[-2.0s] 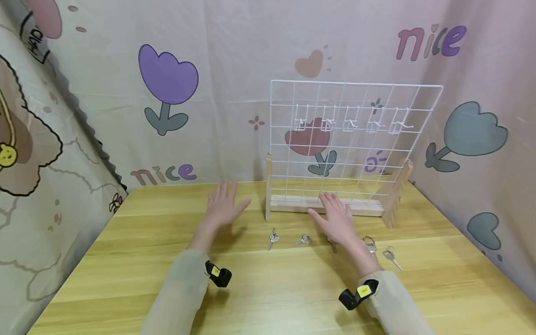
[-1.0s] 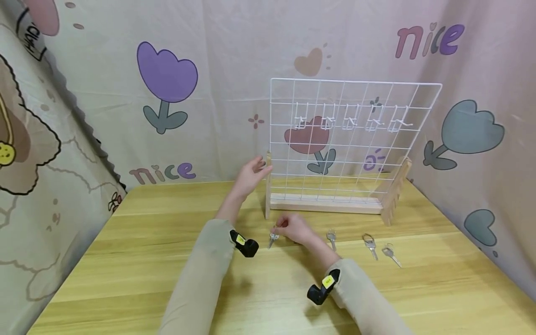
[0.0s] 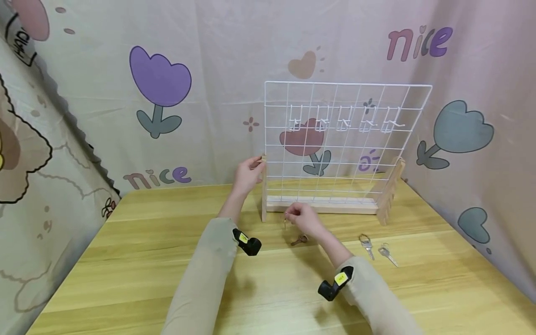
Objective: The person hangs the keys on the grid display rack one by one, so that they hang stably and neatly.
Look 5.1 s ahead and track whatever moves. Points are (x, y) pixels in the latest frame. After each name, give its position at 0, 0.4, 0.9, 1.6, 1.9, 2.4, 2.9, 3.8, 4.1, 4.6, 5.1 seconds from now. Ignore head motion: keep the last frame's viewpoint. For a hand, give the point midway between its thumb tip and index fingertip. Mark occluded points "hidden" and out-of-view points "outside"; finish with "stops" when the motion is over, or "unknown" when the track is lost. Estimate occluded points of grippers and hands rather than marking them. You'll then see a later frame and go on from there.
silver key on small ring: (284, 224) (296, 198) (300, 173) (300, 136) (298, 138) (295, 130) stops
right hand: (280, 218) (290, 192) (294, 162) (296, 124) (292, 125) (298, 137) (308, 174) (298, 233) (296, 237) (296, 239) (297, 242)

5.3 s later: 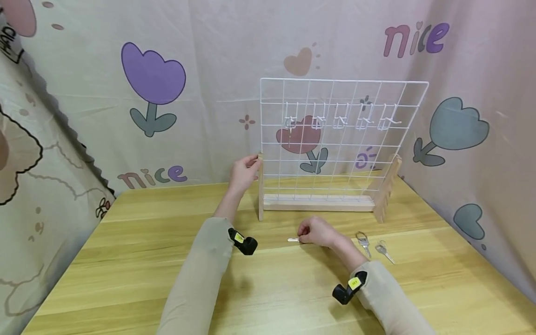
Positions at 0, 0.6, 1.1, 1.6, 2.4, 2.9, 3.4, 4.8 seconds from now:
silver key on ring: (296, 239) (296, 240) (297, 239) (297, 241) (310, 202) (317, 172) (321, 146) (319, 135)
right hand: (295, 241) (295, 238) (295, 238) (296, 239) (305, 198) (313, 161) (320, 133) (319, 123)

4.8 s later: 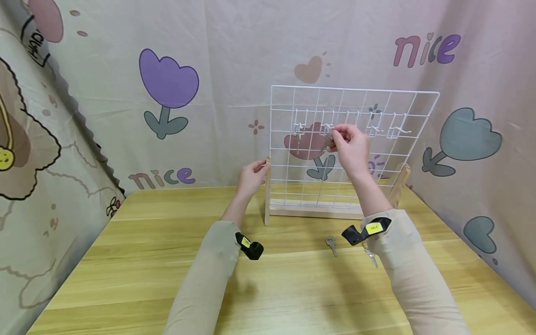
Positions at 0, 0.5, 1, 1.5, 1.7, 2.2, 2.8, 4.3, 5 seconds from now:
silver key on ring: (331, 245) (331, 245) (331, 245) (331, 245) (332, 244) (332, 244) (341, 234) (354, 154) (354, 142)
right hand: (328, 130) (330, 158) (331, 209) (331, 233) (328, 235) (326, 238) (334, 228) (353, 142) (353, 129)

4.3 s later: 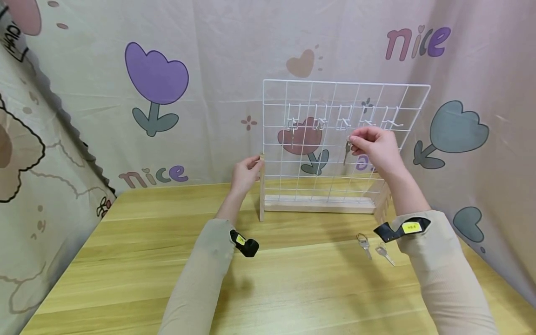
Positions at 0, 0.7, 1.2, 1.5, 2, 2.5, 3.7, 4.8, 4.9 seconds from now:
silver key on ring: (348, 149) (347, 137) stops
silver key on large ring: (364, 245) (364, 245) (364, 245) (364, 245) (364, 245) (364, 245) (361, 244) (368, 186) (369, 180)
right hand: (346, 137) (346, 124) (345, 131) (350, 151) (359, 205) (356, 230) (358, 234) (369, 174) (370, 167)

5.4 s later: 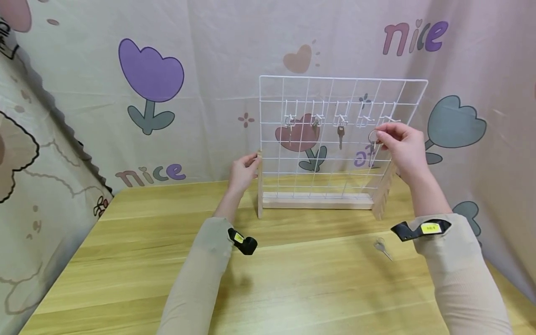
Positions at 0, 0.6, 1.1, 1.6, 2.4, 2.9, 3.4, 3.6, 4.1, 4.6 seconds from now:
silver key on large ring: (373, 146) (370, 134) (365, 130) stops
round-headed silver key on ring: (382, 248) (382, 248) (382, 248) (382, 248) (382, 248) (382, 246) (386, 208) (393, 193) (392, 165) (401, 144)
right hand: (374, 129) (373, 117) (370, 125) (373, 159) (377, 232) (376, 240) (387, 204) (392, 186) (395, 152) (400, 129)

